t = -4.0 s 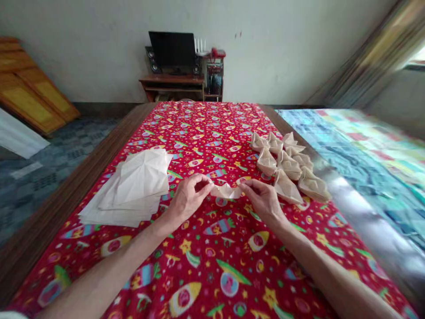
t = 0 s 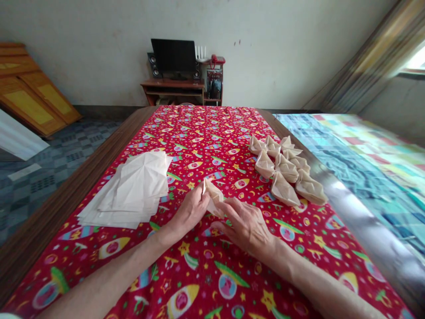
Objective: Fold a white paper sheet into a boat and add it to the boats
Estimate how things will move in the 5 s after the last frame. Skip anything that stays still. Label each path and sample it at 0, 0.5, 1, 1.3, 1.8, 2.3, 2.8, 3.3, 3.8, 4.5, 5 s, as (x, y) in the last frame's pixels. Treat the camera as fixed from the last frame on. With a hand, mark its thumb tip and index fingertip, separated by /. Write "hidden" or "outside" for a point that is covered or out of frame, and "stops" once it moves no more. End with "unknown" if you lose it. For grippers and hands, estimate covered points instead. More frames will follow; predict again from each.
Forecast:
folded paper boat: (214, 198) (221, 212) (222, 213) (223, 214) (224, 211) (289, 182) (288, 188) (284, 190) stops
left hand: (209, 191)/(213, 189) (218, 199)/(224, 184) (217, 203)/(223, 185) (219, 205)/(225, 188) (223, 202)/(229, 197) (220, 204)/(227, 198) (217, 206)/(228, 203) (217, 207)/(230, 203) (218, 206)/(229, 204) (202, 189)/(215, 186) (152, 202)/(154, 183)
right hand: (219, 218)/(219, 209) (225, 205)/(226, 212) (229, 206)/(229, 211) (229, 204)/(230, 209) (228, 210)/(222, 210) (298, 178)/(292, 178) (298, 181)/(291, 183) (289, 187)/(285, 192) (285, 187)/(286, 193) (232, 200)/(237, 207) (228, 197)/(233, 203)

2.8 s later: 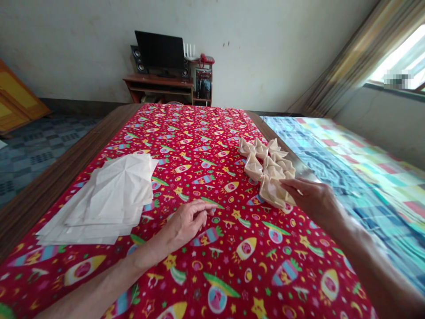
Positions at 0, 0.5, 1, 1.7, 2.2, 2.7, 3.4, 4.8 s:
creased white paper sheet: (121, 187) (121, 187) (121, 187) (121, 187) (121, 187) (122, 178) (130, 180) (212, 208)
left hand: (207, 212)/(218, 208) (206, 213)/(219, 208) (207, 213)/(219, 210) (190, 196)/(204, 192) (134, 211)/(136, 189) (149, 195)/(150, 183) (160, 201)/(162, 204) (191, 226)/(205, 211)
right hand: (285, 184)/(279, 185) (277, 189)/(273, 194) (273, 189)/(274, 195) (221, 205)/(227, 212) (218, 202)/(223, 207) (219, 202)/(223, 207) (219, 202)/(221, 206) (248, 223)/(227, 218)

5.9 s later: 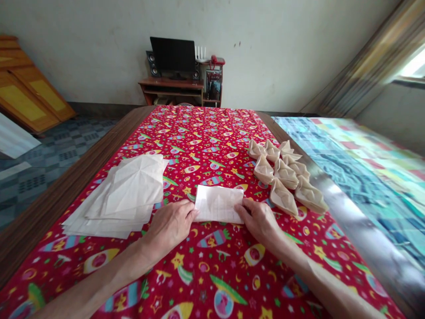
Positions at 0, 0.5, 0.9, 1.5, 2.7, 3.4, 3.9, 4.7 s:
left hand: (195, 209)/(190, 219) (196, 208)/(191, 215) (201, 212)/(192, 218) (208, 214)/(219, 200) (223, 225)/(231, 209) (223, 231)/(229, 211) (213, 234)/(220, 211) (231, 214)/(234, 194)
right hand: (237, 206)/(245, 217) (237, 205)/(244, 215) (238, 204)/(242, 213) (238, 205)/(243, 215) (238, 203)/(242, 211) (243, 208)/(242, 209) (239, 248)/(232, 220) (237, 236)/(232, 216)

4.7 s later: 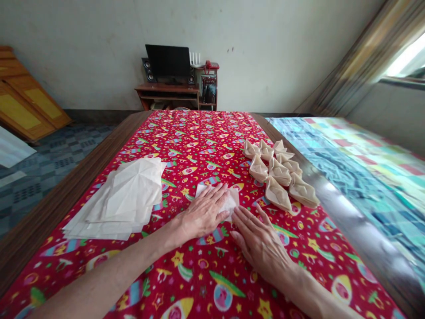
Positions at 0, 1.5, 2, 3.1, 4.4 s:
creased white paper sheet: (220, 201) (217, 198) (218, 193) (216, 202) (215, 196)
left hand: (228, 212)/(230, 193) (200, 214)/(203, 201) (200, 200)/(184, 165) (202, 212)/(211, 208) (204, 196)/(197, 203)
right hand: (234, 233)/(228, 213) (220, 219)/(211, 213) (232, 190)/(228, 192) (238, 208)/(225, 199) (231, 199)/(233, 205)

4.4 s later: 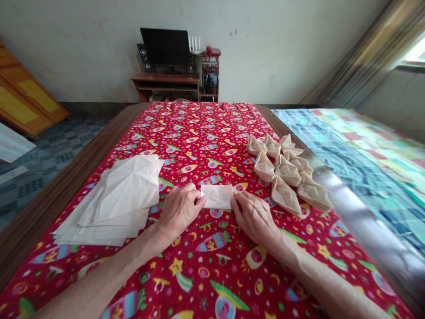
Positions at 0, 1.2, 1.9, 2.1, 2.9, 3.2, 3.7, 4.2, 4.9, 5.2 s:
creased white paper sheet: (217, 197) (218, 195) (219, 196) (221, 196) (218, 197) (222, 189) (216, 205) stops
left hand: (205, 197)/(197, 204) (218, 223)/(226, 203) (216, 219)/(221, 201) (219, 213)/(222, 194) (205, 209)/(206, 188) (208, 208)/(210, 181) (212, 230)/(211, 232) (208, 218)/(202, 227) (207, 217)/(201, 225) (204, 215)/(204, 206)
right hand: (234, 201)/(236, 207) (228, 231)/(221, 207) (228, 221)/(223, 205) (228, 211)/(224, 194) (230, 200)/(235, 205) (238, 207)/(238, 209) (225, 227)/(225, 230) (229, 238)/(223, 234) (230, 231)/(223, 221) (229, 230)/(223, 221)

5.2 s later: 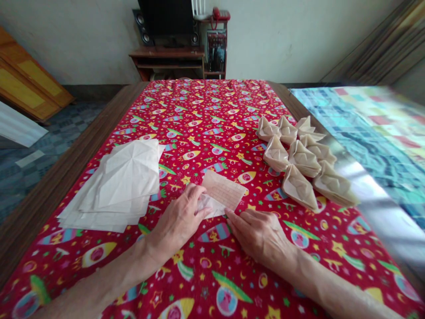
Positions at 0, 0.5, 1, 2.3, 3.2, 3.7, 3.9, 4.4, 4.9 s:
creased white paper sheet: (218, 194) (218, 192) (218, 195) (221, 206) (213, 199) stops
left hand: (207, 204)/(207, 196) (209, 230)/(228, 213) (203, 234)/(216, 218) (201, 205)/(216, 200) (191, 229)/(211, 218) (195, 232)/(216, 217) (196, 234)/(215, 217) (194, 237)/(214, 220) (186, 233)/(207, 224)
right hand: (233, 222)/(227, 212) (234, 221)/(228, 215) (232, 222)/(230, 218) (234, 238)/(224, 231) (225, 206)/(232, 214) (223, 205)/(229, 210) stops

